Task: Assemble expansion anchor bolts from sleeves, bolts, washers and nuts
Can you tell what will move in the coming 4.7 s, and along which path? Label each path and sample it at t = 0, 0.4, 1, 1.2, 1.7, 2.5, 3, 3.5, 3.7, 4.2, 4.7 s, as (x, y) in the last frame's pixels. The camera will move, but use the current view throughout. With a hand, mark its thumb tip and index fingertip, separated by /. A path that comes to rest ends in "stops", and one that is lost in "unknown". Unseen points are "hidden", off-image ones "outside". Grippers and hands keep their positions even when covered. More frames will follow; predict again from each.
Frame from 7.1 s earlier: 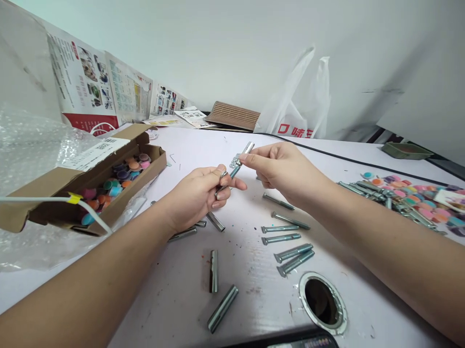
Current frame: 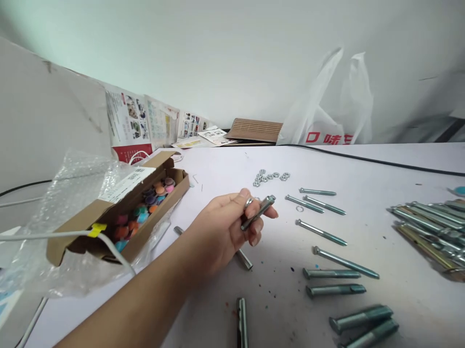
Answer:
silver metal anchor sleeve: (257, 213) (264, 219) (248, 213) (250, 208) (247, 204) (248, 207) (248, 206) (247, 207) (249, 206) (251, 201) hidden
silver threaded anchor bolt: (270, 201) (276, 206) (263, 198) (259, 195) (250, 197) (249, 203) (249, 202) (249, 201) (251, 201) (254, 197) hidden
flat silver washer: (250, 202) (255, 206) (258, 188) (259, 182) (251, 189) (247, 195) (249, 200) (249, 202) (252, 199) (253, 196) hidden
small silver hex nut: hidden hidden hidden hidden hidden hidden hidden hidden hidden (257, 188) (253, 202)
left hand: (258, 193)/(245, 219) (258, 199)/(252, 224) (247, 187)/(258, 209) (247, 186)/(252, 199) (247, 187)/(251, 199) (251, 191)/(254, 201) (251, 194)/(251, 202) (256, 200)/(251, 204) (254, 194)/(253, 202) (250, 188)/(251, 199) (252, 189)/(253, 203)

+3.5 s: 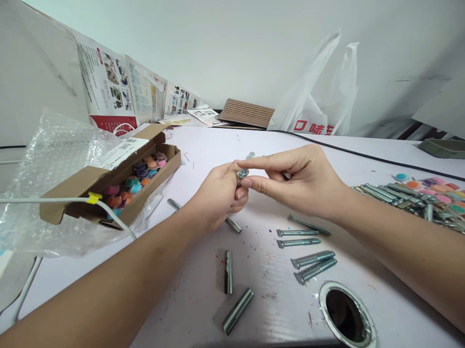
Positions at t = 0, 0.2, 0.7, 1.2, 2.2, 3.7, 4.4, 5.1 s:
silver metal anchor sleeve: (240, 179) (242, 178) (243, 176) hidden hidden (247, 185) (396, 173) hidden
silver threaded anchor bolt: (242, 174) (244, 175) (245, 172) hidden hidden (249, 186) (390, 170) hidden
small silver hex nut: hidden hidden (251, 161) (245, 175) (245, 179) (253, 186) hidden hidden
left hand: (248, 174)/(244, 177) (247, 168)/(245, 175) (243, 165)/(243, 174) (245, 165)/(244, 178) (241, 163)/(245, 176) (242, 164)/(240, 176) (262, 171)/(264, 173) (249, 175)/(242, 176)
right hand: (248, 179)/(235, 167) (270, 156)/(246, 151) (248, 165)/(241, 159) (245, 175)/(258, 184) (253, 183)/(265, 186) (245, 179)/(263, 214) (397, 177)/(414, 190) (357, 200)/(357, 200)

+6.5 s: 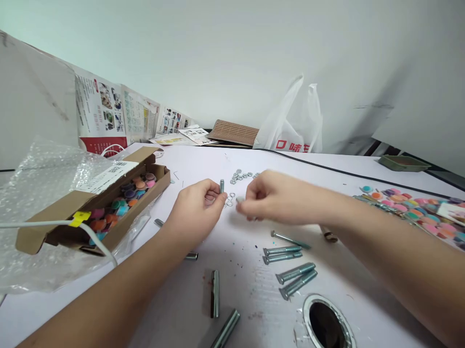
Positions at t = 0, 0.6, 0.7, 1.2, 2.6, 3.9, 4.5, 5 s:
silver threaded anchor bolt: (222, 188) (237, 201) (236, 202) (236, 202) (227, 253) (210, 212) (222, 210) (222, 211)
silver metal anchor sleeve: hidden (251, 185) (250, 189) (245, 187) (230, 254) (211, 208) (223, 206) (223, 206)
flat silver washer: hidden hidden hidden hidden (219, 202) (215, 199) (224, 194) (223, 201)
left hand: (229, 195)/(223, 199) (239, 208)/(234, 214) (239, 208)/(233, 215) (238, 209)/(230, 218) (207, 252)/(218, 235) (217, 208)/(215, 207) (230, 208)/(226, 207) (229, 211)/(227, 207)
right hand: (242, 202)/(259, 210) (249, 195)/(243, 196) (249, 197)/(243, 199) (241, 200)/(236, 201) (242, 224)/(235, 224) (222, 199)/(223, 201) (223, 189)/(232, 198) (234, 204)/(246, 209)

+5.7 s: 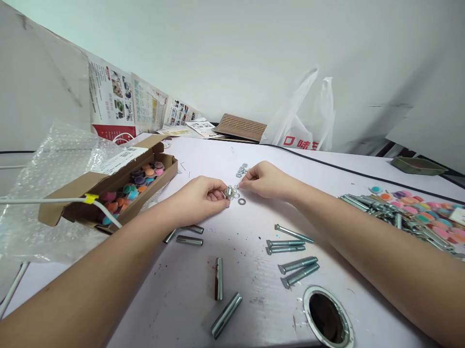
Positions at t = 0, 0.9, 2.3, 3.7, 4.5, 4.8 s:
silver threaded anchor bolt: (228, 194) (227, 195) (229, 196) (231, 198) (231, 188) (226, 183)
silver metal anchor sleeve: (228, 195) (227, 196) (229, 197) (232, 196) (232, 188) (227, 183)
flat silver washer: (229, 191) (228, 191) (230, 192) (233, 186) (239, 185) (235, 180)
small silver hex nut: hidden (261, 171) (259, 172) (232, 183) (241, 183) (238, 178)
left hand: (234, 203)/(230, 205) (230, 206)/(221, 208) (229, 207)/(222, 210) (229, 205)/(223, 211) (222, 194)/(221, 200) (218, 187)/(220, 195)
right hand: (242, 187)/(248, 192) (265, 188)/(268, 186) (265, 175)/(265, 176) (230, 191)/(229, 182) (236, 174)/(260, 193) (239, 182)/(238, 182)

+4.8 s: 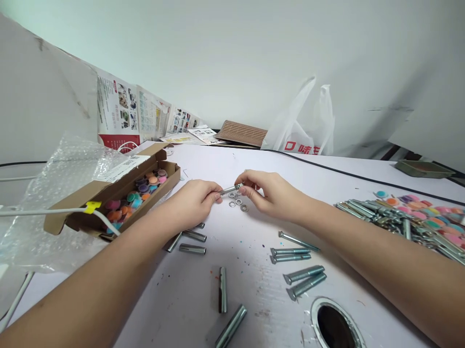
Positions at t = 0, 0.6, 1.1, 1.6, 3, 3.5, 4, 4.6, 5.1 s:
silver threaded anchor bolt: (228, 190) (233, 185) (234, 188) (233, 183) (244, 183) (240, 183) (239, 184) (242, 183) hidden
silver metal anchor sleeve: (229, 190) (234, 185) (235, 188) (234, 183) (245, 183) (242, 183) (241, 184) (242, 183) hidden
flat silver washer: (237, 188) (244, 184) (245, 191) (244, 184) (256, 183) hidden hidden hidden hidden
small silver hex nut: (240, 186) (246, 185) (248, 191) (246, 183) (258, 181) hidden hidden hidden hidden
left hand: (220, 194)/(222, 202) (224, 184)/(228, 185) (224, 184)/(229, 186) (225, 182)/(228, 183) (236, 182)/(236, 181) (234, 182)/(234, 182) (232, 180)/(232, 181) (238, 182)/(235, 174) unknown
right hand: (241, 189)/(240, 189) (245, 186)/(243, 185) (250, 184)/(248, 190) (247, 185)/(247, 187) (258, 173)/(257, 193) (254, 176)/(256, 193) (249, 181)/(257, 200) (247, 184)/(250, 197) unknown

